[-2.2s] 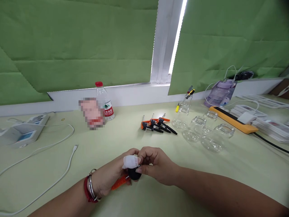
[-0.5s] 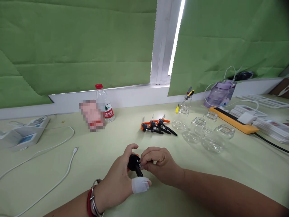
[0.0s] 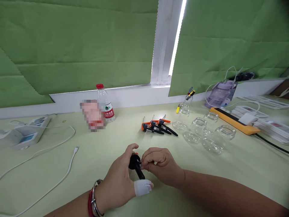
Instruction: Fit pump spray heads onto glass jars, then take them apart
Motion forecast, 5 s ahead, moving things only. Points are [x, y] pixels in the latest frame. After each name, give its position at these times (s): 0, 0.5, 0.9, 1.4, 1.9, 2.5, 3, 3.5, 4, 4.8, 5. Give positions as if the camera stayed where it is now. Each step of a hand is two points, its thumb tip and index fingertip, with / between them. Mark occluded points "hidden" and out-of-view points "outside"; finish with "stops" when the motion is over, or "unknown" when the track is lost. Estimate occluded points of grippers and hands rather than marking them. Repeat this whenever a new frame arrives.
black and orange pump spray head: [136, 164] [136, 164] [137, 165] [137, 165] [137, 165] [137, 166] [136, 162] [135, 148] [134, 145] [132, 135] [132, 132]
left hand: [150, 184]/[139, 147] [151, 187]/[139, 146] [151, 187]/[138, 145] [152, 187]/[139, 146] [150, 187]/[140, 147] [150, 188]/[139, 147] [145, 179]/[136, 142] [144, 170]/[133, 136] [131, 152]/[131, 135] [129, 149]/[127, 131] [131, 152]/[131, 134]
right hand: [141, 166]/[142, 170] [142, 165]/[143, 170] [142, 164]/[142, 170] [146, 163]/[142, 171] [145, 165]/[142, 171] [143, 167]/[141, 169] [139, 161]/[141, 174] [140, 162]/[140, 165] [148, 148]/[144, 148] [142, 136]/[143, 138] [142, 136]/[143, 138]

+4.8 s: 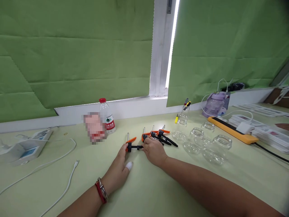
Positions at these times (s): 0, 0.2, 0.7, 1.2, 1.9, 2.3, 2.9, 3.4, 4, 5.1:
black and orange pump spray head: [133, 146] [133, 144] [133, 143] [135, 145] [135, 144] [134, 146] [124, 154] [122, 158] [130, 162] [143, 170]
clear glass jar: [217, 150] [217, 150] [217, 150] [217, 150] [219, 151] [217, 148] [213, 156] [165, 159] [168, 161] [163, 168]
left hand: [130, 162]/[128, 143] [132, 165]/[132, 146] [139, 167]/[136, 149] [139, 166]/[135, 149] [132, 152]/[130, 136] [132, 152]/[133, 140] [124, 162]/[123, 150] [126, 167]/[120, 154] [132, 173]/[127, 156] [148, 183]/[140, 165]
right hand: [143, 148]/[143, 150] [143, 147]/[144, 150] [143, 147]/[144, 147] [151, 152]/[146, 146] [210, 158]/[226, 143] [215, 158]/[226, 147] [208, 170]/[224, 147] [172, 155]/[170, 147] [174, 152]/[170, 147] [171, 159]/[165, 153]

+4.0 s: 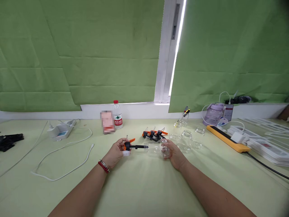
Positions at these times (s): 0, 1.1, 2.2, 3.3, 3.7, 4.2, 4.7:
black and orange pump spray head: [131, 146] [139, 151] [139, 153] [138, 154] [136, 152] stops
clear glass jar: [159, 149] [154, 153] [154, 154] [154, 156] [151, 153] stops
left hand: [132, 152]/[129, 142] [141, 160]/[138, 148] [143, 162]/[142, 150] [144, 164]/[142, 151] [142, 160]/[139, 149] stops
right hand: [164, 143]/[163, 141] [160, 147]/[158, 144] [159, 148]/[156, 144] [161, 145]/[154, 149] [160, 152]/[157, 143] [161, 145]/[156, 150] [160, 155]/[156, 139]

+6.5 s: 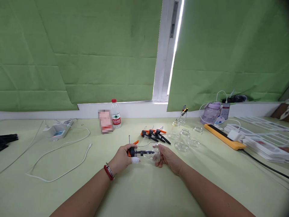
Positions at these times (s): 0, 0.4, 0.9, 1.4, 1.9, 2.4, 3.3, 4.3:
right hand: [159, 144]/[153, 148] [157, 154]/[155, 137] [158, 148]/[153, 140] [157, 153]/[154, 139] [157, 148]/[152, 144] [157, 158]/[155, 137] [157, 156]/[155, 137] [156, 159]/[154, 138]

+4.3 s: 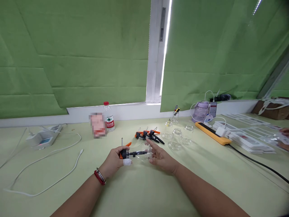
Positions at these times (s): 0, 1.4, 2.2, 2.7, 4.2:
right hand: [150, 161]/[148, 140] [151, 158]/[148, 139] [151, 147]/[145, 148] [150, 159]/[147, 141] [150, 150]/[146, 151]

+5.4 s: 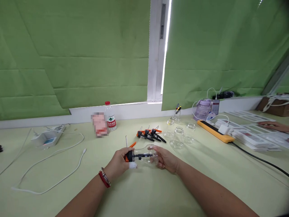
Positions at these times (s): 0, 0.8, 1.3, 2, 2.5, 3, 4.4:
black and orange pump spray head: [132, 156] [133, 156] [130, 147] [132, 147] [125, 132] [122, 125] [122, 125]
black and orange pump spray head: [142, 134] [142, 134] [142, 134] [142, 134] [142, 134] [142, 134] [137, 154]
clear glass jar: [147, 156] [148, 156] [142, 160] [140, 162] [127, 143] [124, 135] [124, 135]
clear glass jar: [177, 138] [177, 138] [177, 138] [177, 138] [177, 138] [177, 138] [165, 145]
left hand: [138, 166]/[136, 151] [137, 166]/[136, 151] [136, 154]/[124, 137] [143, 160]/[140, 151] [131, 140]/[127, 133] [127, 134]/[119, 125] [136, 162]/[137, 147]
right hand: [154, 146]/[149, 150] [154, 146]/[149, 151] [150, 152]/[141, 157] [146, 157]/[140, 152] [145, 162]/[141, 157] [145, 164]/[140, 158] [164, 143]/[170, 130]

